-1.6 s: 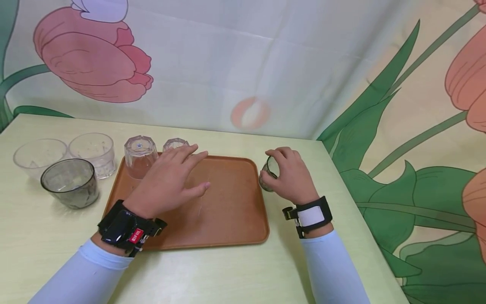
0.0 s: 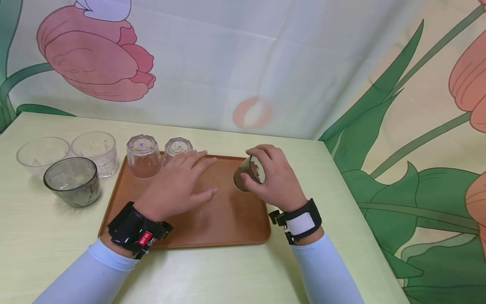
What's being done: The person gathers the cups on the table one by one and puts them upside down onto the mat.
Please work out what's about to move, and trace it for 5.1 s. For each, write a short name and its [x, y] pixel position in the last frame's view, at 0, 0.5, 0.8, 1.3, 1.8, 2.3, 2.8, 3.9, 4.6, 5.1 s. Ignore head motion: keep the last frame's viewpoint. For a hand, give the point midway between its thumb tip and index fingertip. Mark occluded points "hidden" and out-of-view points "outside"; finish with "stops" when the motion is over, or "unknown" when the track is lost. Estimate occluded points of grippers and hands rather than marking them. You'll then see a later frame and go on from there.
small smoky gray glass: [248, 174] [241, 175] [236, 176] [229, 178] [227, 177] stops
right hand: [240, 162] [233, 164] [229, 165] [225, 167] [225, 164] [223, 163] [225, 163] [232, 163] [229, 170] [229, 172]

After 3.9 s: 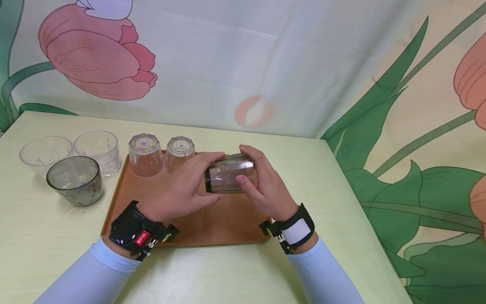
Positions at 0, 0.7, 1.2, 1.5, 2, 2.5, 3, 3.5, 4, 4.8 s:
small smoky gray glass: [230, 175] [229, 173] [228, 172] [228, 173] [227, 175] [224, 174] [223, 175] [224, 175] [219, 172] [217, 171]
right hand: [234, 162] [231, 169] [231, 171] [231, 172] [230, 175] [227, 172] [226, 173] [225, 175] [241, 171] [250, 187]

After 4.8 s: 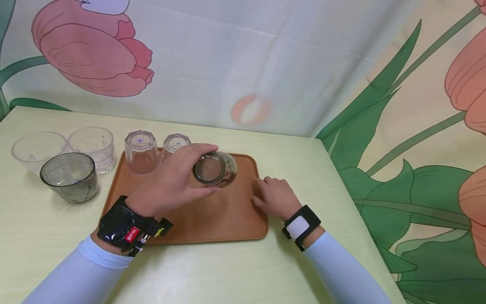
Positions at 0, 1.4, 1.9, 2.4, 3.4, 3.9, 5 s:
small smoky gray glass: [214, 169] [213, 168] [215, 163] [219, 158] [219, 156] [216, 159] [214, 157]
left hand: [215, 168] [214, 167] [215, 162] [219, 157] [219, 156] [216, 157] [215, 154]

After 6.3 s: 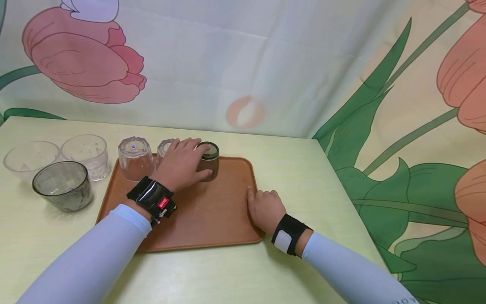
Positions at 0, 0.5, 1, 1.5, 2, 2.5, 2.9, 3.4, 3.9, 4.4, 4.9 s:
left hand: [209, 159] [205, 162] [203, 162] [205, 161] [201, 160] [201, 159] [200, 157] [203, 158] [195, 152] [181, 147] [165, 143]
right hand: [245, 190] [245, 190] [245, 190] [246, 190] [246, 190] [238, 168] [226, 152] [219, 154] [216, 157] [210, 162] [205, 165]

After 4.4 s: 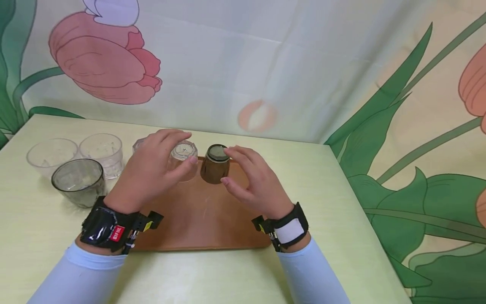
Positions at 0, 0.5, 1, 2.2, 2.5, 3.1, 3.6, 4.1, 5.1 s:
large smoky gray glass: [80, 182] [80, 182] [80, 182] [80, 182] [80, 182] [80, 182] [80, 182] [80, 182] [92, 181]
left hand: [193, 148] [178, 144] [164, 142] [161, 141] [154, 140] [135, 143] [115, 157] [110, 164] [112, 168]
right hand: [221, 164] [216, 167] [213, 169] [211, 171] [210, 173] [206, 175] stops

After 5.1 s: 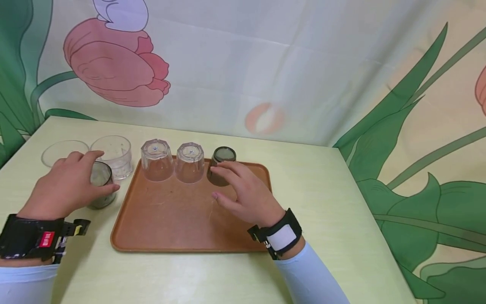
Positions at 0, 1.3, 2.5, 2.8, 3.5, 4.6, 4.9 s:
large smoky gray glass: [99, 185] [101, 179] [129, 154] [138, 154] [165, 156] [196, 165] [200, 174]
left hand: [121, 168] [122, 174] [139, 158] [145, 159] [161, 162] [185, 170] [191, 175]

